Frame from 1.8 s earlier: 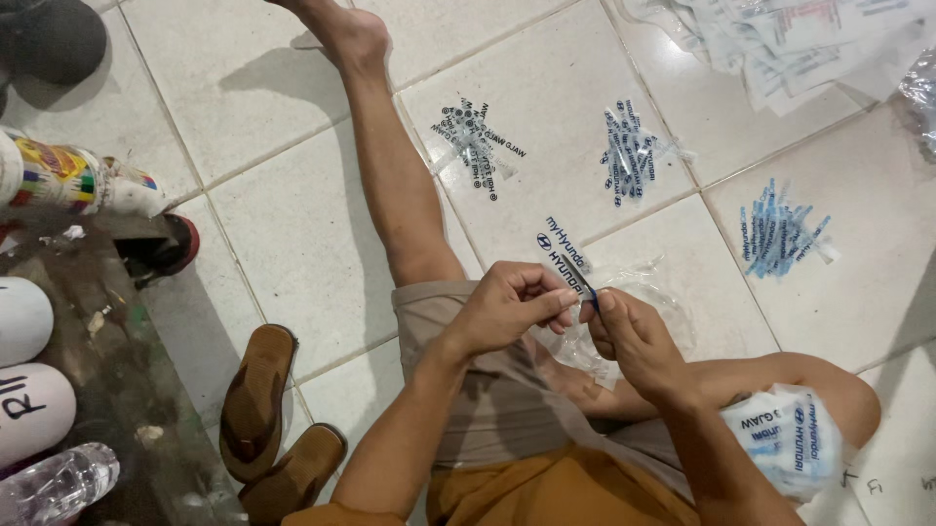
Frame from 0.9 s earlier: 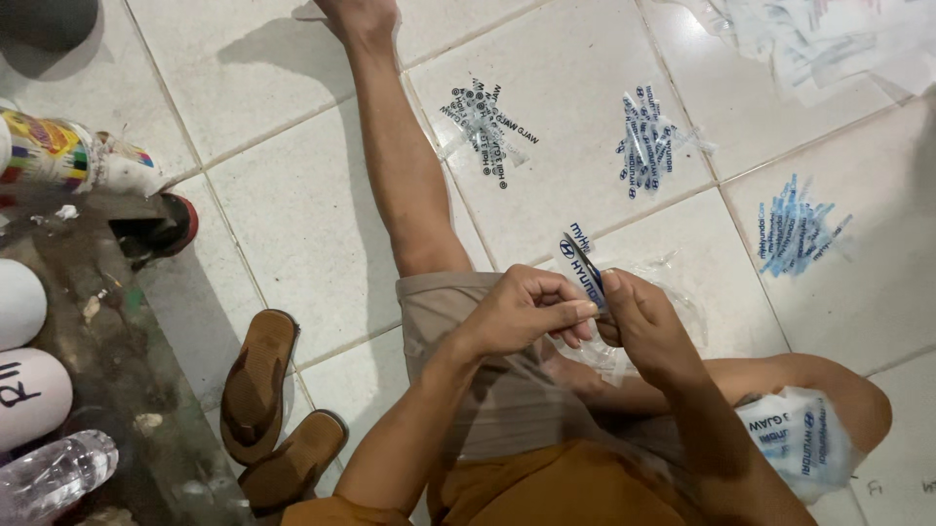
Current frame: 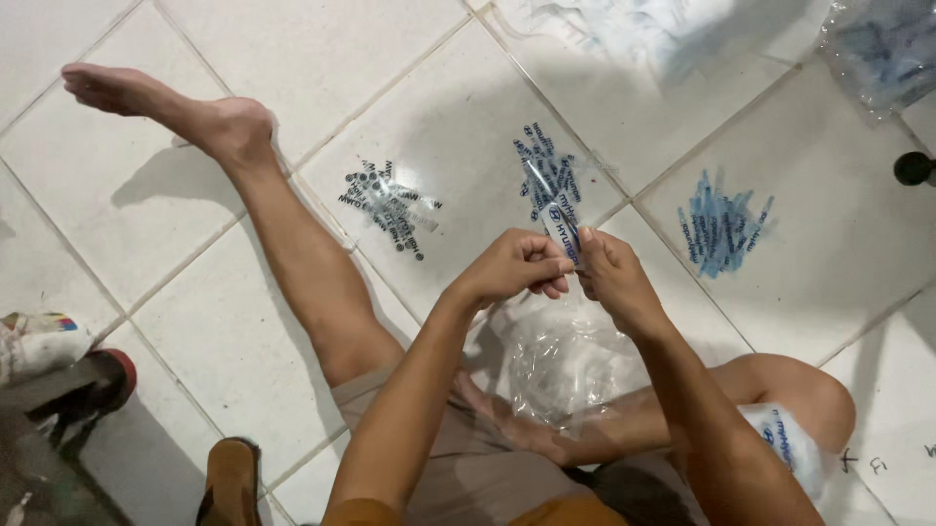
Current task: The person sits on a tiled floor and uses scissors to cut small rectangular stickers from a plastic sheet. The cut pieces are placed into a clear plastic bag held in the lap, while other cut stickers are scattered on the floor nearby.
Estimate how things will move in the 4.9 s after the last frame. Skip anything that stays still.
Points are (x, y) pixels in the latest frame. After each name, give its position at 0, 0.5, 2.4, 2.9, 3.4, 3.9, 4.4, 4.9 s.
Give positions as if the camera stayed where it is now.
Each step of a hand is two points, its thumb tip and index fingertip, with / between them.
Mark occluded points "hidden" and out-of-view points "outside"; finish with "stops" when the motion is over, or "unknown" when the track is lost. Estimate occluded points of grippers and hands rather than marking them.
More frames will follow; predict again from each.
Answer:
blue-handled thread snips: (576, 241) (600, 227) hidden hidden hidden (597, 408) (612, 393) (645, 374)
small Hyundai sticker sheet: (562, 229) (590, 210) hidden hidden hidden hidden hidden hidden
left hand: (569, 268)/(569, 270) (600, 248)/(598, 251) (156, 82)/(67, 86) (156, 103)/(68, 103) (158, 92)/(66, 102) (523, 434)/(489, 376) (530, 414)/(505, 364) (521, 418)/(526, 401)
right hand: (585, 226)/(577, 260) (615, 215)/(599, 246) unknown

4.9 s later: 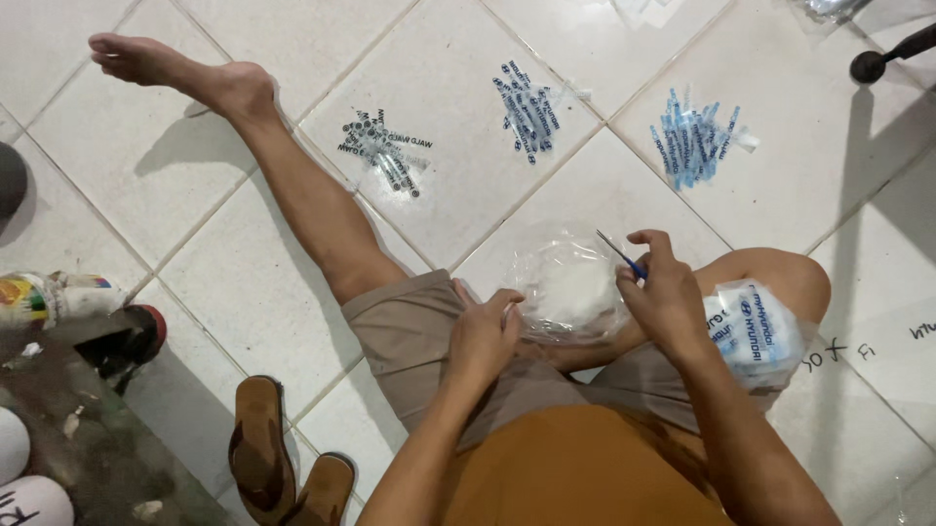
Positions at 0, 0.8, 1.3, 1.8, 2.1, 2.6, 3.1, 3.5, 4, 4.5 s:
blue-handled thread snips: (626, 260) (621, 275) outside (844, 376) (854, 372) (848, 372) (829, 312) (715, 273) (638, 308) (616, 304)
small Hyundai sticker sheet: hidden hidden hidden (764, 324) (765, 334) (774, 336) (756, 312) (639, 269) (569, 243) (573, 254)
left hand: (516, 314)/(521, 301) (549, 322)/(559, 267) (573, 334)/(580, 317) (766, 326)/(736, 274) (753, 319)/(745, 294) (769, 304)/(765, 293) (728, 301)/(730, 318) (670, 300)/(659, 305) (588, 276)/(585, 288) (591, 285)/(586, 300)
right hand: (618, 277)/(630, 248) (614, 285)/(627, 262) (914, 336)/(910, 333) (815, 364)/(813, 356) (833, 360)/(828, 350) (830, 359)/(825, 350) (804, 307)/(790, 317) (669, 271)/(678, 272) (654, 305)/(607, 309) (635, 306)/(600, 332)

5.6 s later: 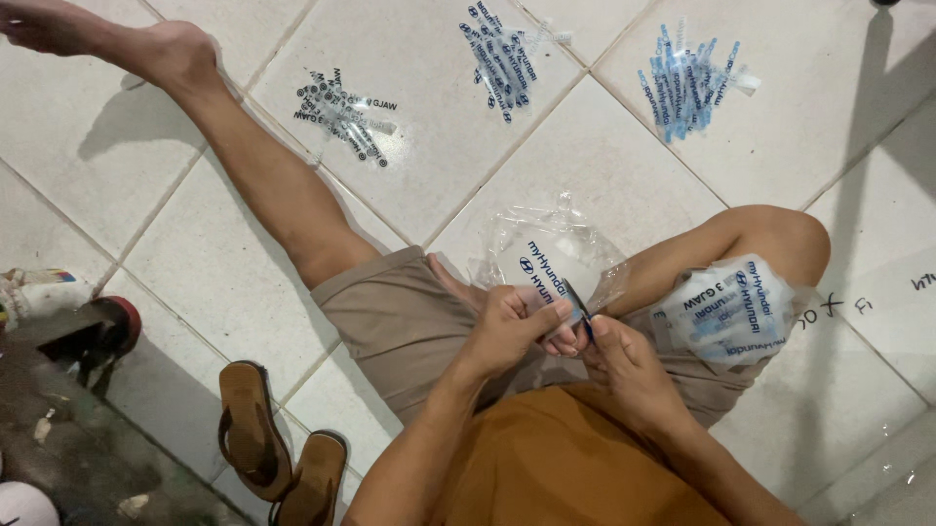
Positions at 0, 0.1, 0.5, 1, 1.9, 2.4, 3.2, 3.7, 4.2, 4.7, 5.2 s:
blue-handled thread snips: (581, 310) (580, 311) (577, 308) (576, 309) (588, 274) (593, 310) (577, 322) (579, 318) (582, 321) (577, 332) (578, 342)
small Hyundai sticker sheet: (550, 278) (551, 280) (557, 299) (558, 315) (515, 294) (516, 296) (518, 298) (519, 301) (526, 307) (527, 314) (529, 317)
left hand: (570, 303)/(570, 334) (570, 305)/(569, 337) (578, 329)/(568, 344) (579, 345)/(569, 360) (540, 341)/(531, 329) (553, 300)/(551, 308) (550, 302)/(552, 309) (554, 303)/(557, 312) (559, 320)/(555, 327) (553, 334)/(546, 343) (550, 345)/(547, 348)
right hand: (598, 318)/(586, 353) (597, 320)/(586, 353) (591, 314)/(574, 351) (583, 311)/(556, 336) (558, 286)/(563, 294) (605, 303)/(570, 318) (595, 324)/(568, 351) (595, 322)/(570, 353) (602, 330)/(578, 360) (600, 333)/(584, 371) (597, 340)/(589, 380)

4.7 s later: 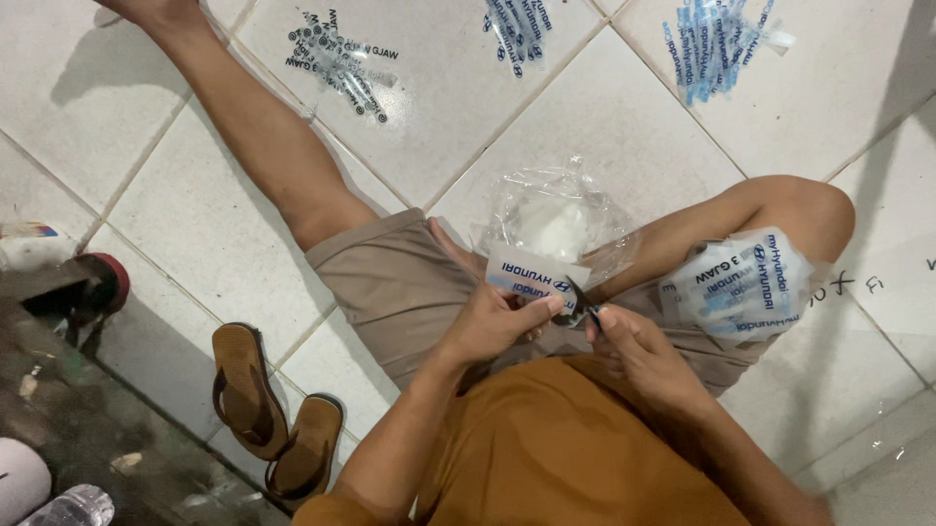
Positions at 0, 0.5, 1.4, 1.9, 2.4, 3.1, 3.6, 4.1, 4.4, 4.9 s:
blue-handled thread snips: (584, 302) (584, 312) (575, 310) (569, 306) (566, 302) (573, 308) (573, 317) (567, 295) (571, 277) (583, 249)
small Hyundai sticker sheet: (532, 282) (534, 285) (539, 292) (545, 311) (556, 327) (547, 328) (534, 341) (538, 317) (539, 304) (545, 266)
left hand: (559, 303)/(551, 312) (555, 314)/(552, 318) (563, 323)/(556, 323) (548, 307)/(540, 322) (565, 328)/(556, 335) (563, 326)/(551, 337) (545, 343)/(534, 351) (546, 322)/(539, 325) (541, 307)/(539, 312) (536, 294)/(534, 300)
right hand: (608, 304)/(589, 342) (605, 311)/(593, 351) (592, 312)/(581, 351) (586, 315)/(574, 354) (584, 314)/(575, 351) (590, 301)/(582, 345) (599, 314)/(594, 357) (588, 295)/(582, 340) (593, 277)/(585, 317) (558, 263)/(557, 271)

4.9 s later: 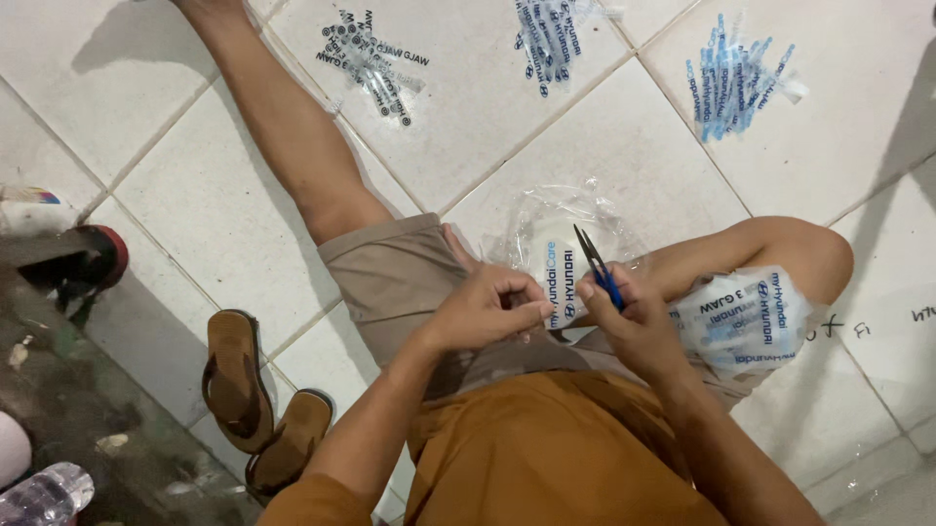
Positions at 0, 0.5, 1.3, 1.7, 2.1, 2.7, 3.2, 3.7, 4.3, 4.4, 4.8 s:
blue-handled thread snips: (600, 270) (586, 306) (576, 300) (574, 297) (580, 295) (569, 281) (586, 308) (580, 298) (575, 285) (574, 276) (580, 152)
small Hyundai sticker sheet: (562, 283) (540, 243) (548, 254) (552, 261) (561, 274) (556, 278) (559, 283) (565, 291) (567, 278) (565, 270) (578, 150)
left hand: (551, 310)/(549, 316) (540, 264)/(537, 280) (548, 274)/(549, 284) (556, 281)/(556, 290) (563, 294)/(562, 301) (547, 270)/(546, 278) (539, 264)/(537, 278) (550, 275)/(546, 290) (554, 269)/(551, 282) (555, 260)/(552, 274) (572, 151)/(566, 167)
right hand: (575, 281)/(572, 289) (604, 315)/(579, 338) (602, 308)/(572, 338) (601, 303)/(571, 333) (600, 298)/(574, 331) (592, 289)/(580, 328) (607, 310)/(596, 359) (605, 297)/(586, 339) (600, 295)/(571, 328) (601, 286)/(572, 319) (608, 158)/(576, 199)

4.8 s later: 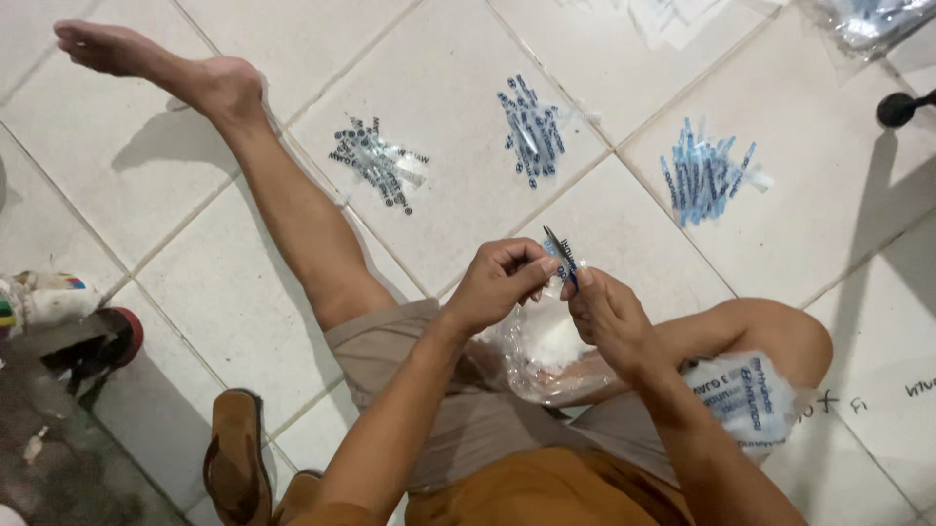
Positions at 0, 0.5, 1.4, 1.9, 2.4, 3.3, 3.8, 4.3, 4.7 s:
blue-handled thread snips: (563, 259) (550, 144) (657, 184) (782, 177) (853, 440) (824, 408) (697, 379) (618, 403) (607, 388)
small Hyundai sticker sheet: (560, 260) (536, 156) (635, 206) hidden hidden hidden hidden hidden hidden
small Hyundai sticker sheet: hidden hidden hidden hidden (754, 398) (754, 393) (626, 356) (564, 332) (570, 337)
left hand: (554, 261)/(550, 275) (535, 145)/(532, 153) (626, 185)/(621, 199) (618, 213)/(602, 195) (685, 418)/(689, 391) (728, 385)/(726, 373) (641, 392)/(630, 398) (582, 364)/(576, 384) (588, 371)/(582, 390)
right hand: (588, 265)/(561, 299) (557, 138)/(540, 171) (646, 198)/(643, 209) (770, 184)/(764, 193) (822, 427)/(815, 415) (767, 406)/(773, 403) (662, 379)/(649, 373) (631, 399)/(587, 403) (620, 393)/(588, 414)

